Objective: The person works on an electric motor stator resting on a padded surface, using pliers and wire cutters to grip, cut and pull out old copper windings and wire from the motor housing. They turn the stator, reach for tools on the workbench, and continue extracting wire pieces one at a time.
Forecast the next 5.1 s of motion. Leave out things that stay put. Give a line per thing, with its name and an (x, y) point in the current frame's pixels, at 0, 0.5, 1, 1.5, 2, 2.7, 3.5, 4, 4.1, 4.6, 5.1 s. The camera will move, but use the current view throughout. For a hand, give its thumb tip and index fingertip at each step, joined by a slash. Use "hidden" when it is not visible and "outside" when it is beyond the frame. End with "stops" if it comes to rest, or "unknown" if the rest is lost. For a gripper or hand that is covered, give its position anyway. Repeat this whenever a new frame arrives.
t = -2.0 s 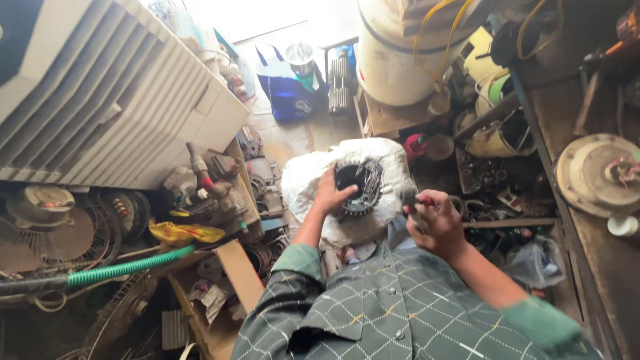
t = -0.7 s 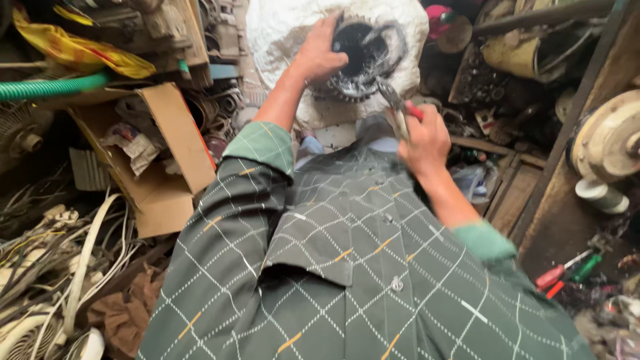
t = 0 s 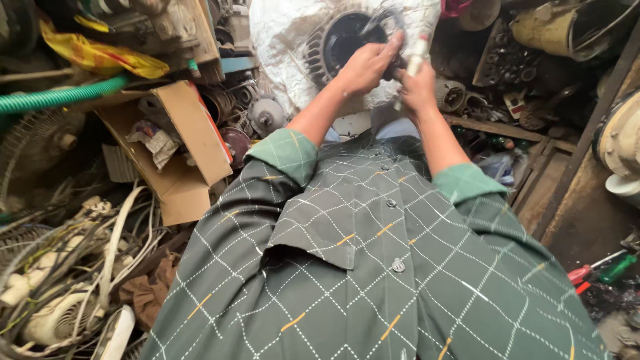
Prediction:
finned metal motor stator housing: (345, 48) (331, 55) (332, 70) (344, 56) (345, 68) (344, 52) (354, 65) (343, 60) stops
pliers with red and white handles: (417, 55) (384, 34) (389, 36) (403, 21) (419, 67) (406, 72) (394, 77) (404, 72) (419, 72) (400, 60) (395, 52)
bundle of old copper winding wire: (384, 24) (364, 41) (348, 87) (360, 80) (369, 71) (369, 69) (369, 66) (368, 53) (369, 51) (372, 46) (375, 49)
left hand: (398, 35)/(387, 66) (373, 33)/(366, 67) (341, 113)/(341, 121) (355, 87)/(353, 92) (374, 65)/(387, 81) (356, 51)/(337, 62) (344, 17)/(328, 28) (391, 70)/(371, 82) (386, 66)/(369, 81) (384, 58)/(375, 72) (381, 66)/(371, 76)
right hand: (395, 71)/(403, 66) (363, 71)/(373, 64) (365, 76)/(380, 62) (394, 65)/(406, 53) (476, 62)/(417, 71) (444, 86)/(426, 84) (404, 89)/(397, 65) (441, 109)/(412, 76) (447, 108)/(413, 74) (411, 93)/(411, 76) (410, 102)/(403, 49)

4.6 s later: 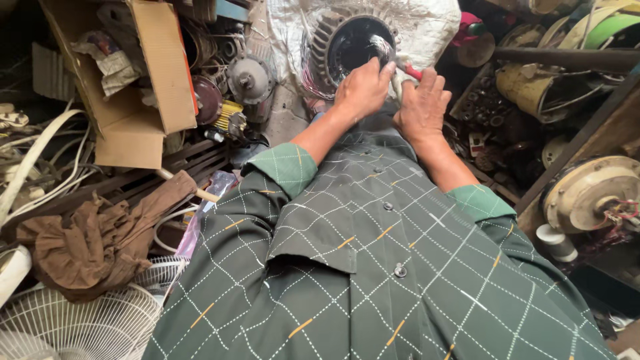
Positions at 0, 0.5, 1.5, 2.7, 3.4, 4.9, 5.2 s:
pliers with red and white handles: (402, 72) (402, 62) (439, 32) (377, 5) (393, 14) (409, 13) (482, 50)
bundle of old copper winding wire: (382, 48) (384, 51) (389, 31) outside outside (308, 10) (284, 16)
left hand: (393, 64)/(378, 75) (389, 71)/(374, 77) (397, 60)/(377, 65) (329, 49)/(328, 40) (316, 49)/(312, 51) (301, 21)/outside (247, 18)/(276, 73)
right hand: (403, 107)/(407, 91) (400, 115)/(411, 63) (431, 84)/(450, 46) (391, 52)/(385, 21) (399, 64)/(398, 50) (403, 70)/(408, 53) (430, 94)/(445, 86)

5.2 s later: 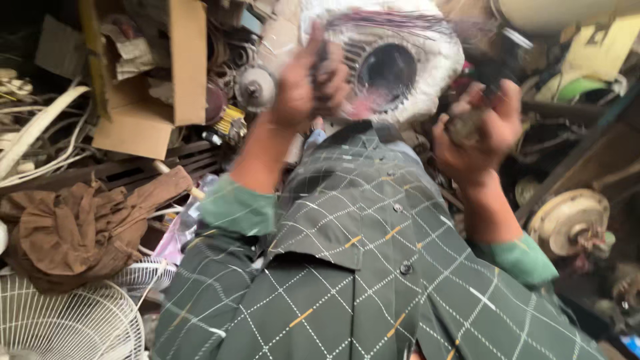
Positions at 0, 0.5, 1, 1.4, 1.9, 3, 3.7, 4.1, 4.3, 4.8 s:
pliers with red and white handles: (485, 90) (378, 64) (419, 68) (393, 79) (380, 81) (425, 170) stops
bundle of old copper winding wire: (335, 40) (345, 64) (336, 72) (333, 69) (322, 71) (319, 131) (334, 107) (341, 52) (362, 26) (372, 36)
left hand: (305, 36)/(318, 85) (339, 38)/(341, 62) (326, 48)/(327, 78) (321, 52)/(321, 78) (310, 49)/(310, 75) (319, 142)/(306, 127) (328, 124)/(310, 106) (343, 78)/outside (360, 63)/outside (389, 70)/(376, 29)
right hand: (441, 119)/(455, 114) (395, 103)/(396, 86) (412, 112)/(417, 103) (406, 120)/(407, 110) (393, 120)/(395, 109) (398, 120)/(410, 108) (337, 166)/(322, 92) (339, 65)/(359, 54) (371, 47)/(381, 53) (380, 58)/(393, 46)

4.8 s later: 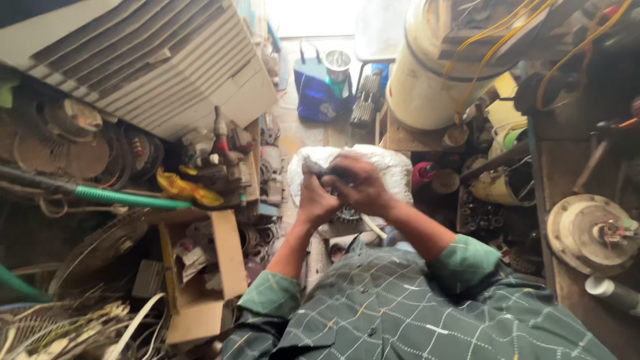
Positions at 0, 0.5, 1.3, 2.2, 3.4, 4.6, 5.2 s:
bundle of old copper winding wire: (322, 174) (339, 188) (350, 189) (343, 190) (372, 229) (433, 262) (465, 309)
left hand: (347, 187)/(329, 170) (348, 196)/(332, 176) (360, 209)/(353, 202) (329, 182)/(326, 181) (375, 246)/(364, 230) (431, 297)/(435, 279) (443, 341)/(450, 324)
right hand: (324, 181)/(332, 172) (341, 204)/(343, 189) (365, 167)/(365, 182) (360, 196)/(371, 194) (400, 202)/(382, 216) (461, 250)/(451, 249) (492, 326)/(456, 300)

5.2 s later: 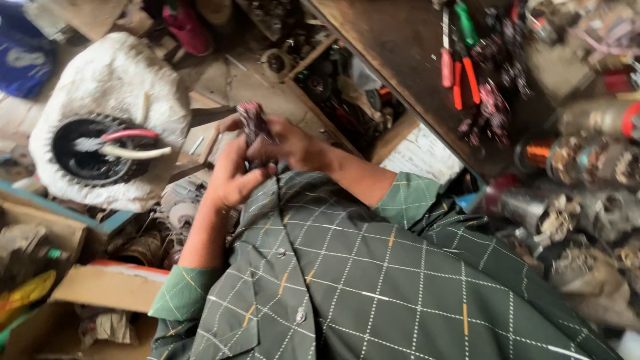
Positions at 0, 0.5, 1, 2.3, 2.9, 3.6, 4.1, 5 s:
finned metal motor stator housing: (95, 150) (95, 150) (95, 150) (104, 140) (99, 145) (94, 143) (100, 144) (100, 142)
bundle of old copper winding wire: (256, 130) (516, 77) hidden hidden hidden hidden hidden hidden
black smartphone: hidden hidden hidden hidden (285, 107) (308, 71) (301, 18) (308, 51)
left hand: (276, 170)/(277, 147) (170, 172)/(156, 152) (123, 196)/(144, 177) (127, 161)/(118, 147) (131, 169)/(110, 157) (126, 188)/(98, 156) (122, 194)/(93, 159) (126, 195)/(90, 163)
right hand: (261, 132)/(236, 136) (497, 83)/(535, 64) unknown

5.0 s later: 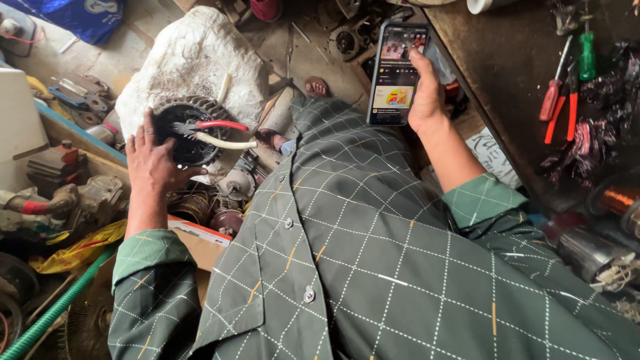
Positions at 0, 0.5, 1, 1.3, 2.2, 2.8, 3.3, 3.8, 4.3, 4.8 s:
finned metal motor stator housing: (190, 130) (187, 131) (178, 137) (172, 142) (170, 131) (199, 119) (195, 137) (191, 152) (197, 148) (183, 152)
pliers with red and white handles: (208, 131) (208, 131) (208, 131) (208, 131) (208, 131) (203, 116) hidden hidden hidden hidden
black smartphone: (397, 74) (407, 68) outside outside hidden hidden hidden hidden hidden hidden
left hand: (203, 175)/(175, 142) (200, 174)/(172, 142) (192, 181)/(162, 148) (184, 184)/(158, 151) (141, 153)/(142, 137) (142, 132)/(162, 136) (169, 125)/(155, 119) (165, 152)/(154, 146) (170, 144)/(163, 141) (169, 179)/(164, 181)
right hand: (418, 54)/(402, 51) (440, 43)/(416, 39) outside outside outside (239, 125)/(219, 103) unknown

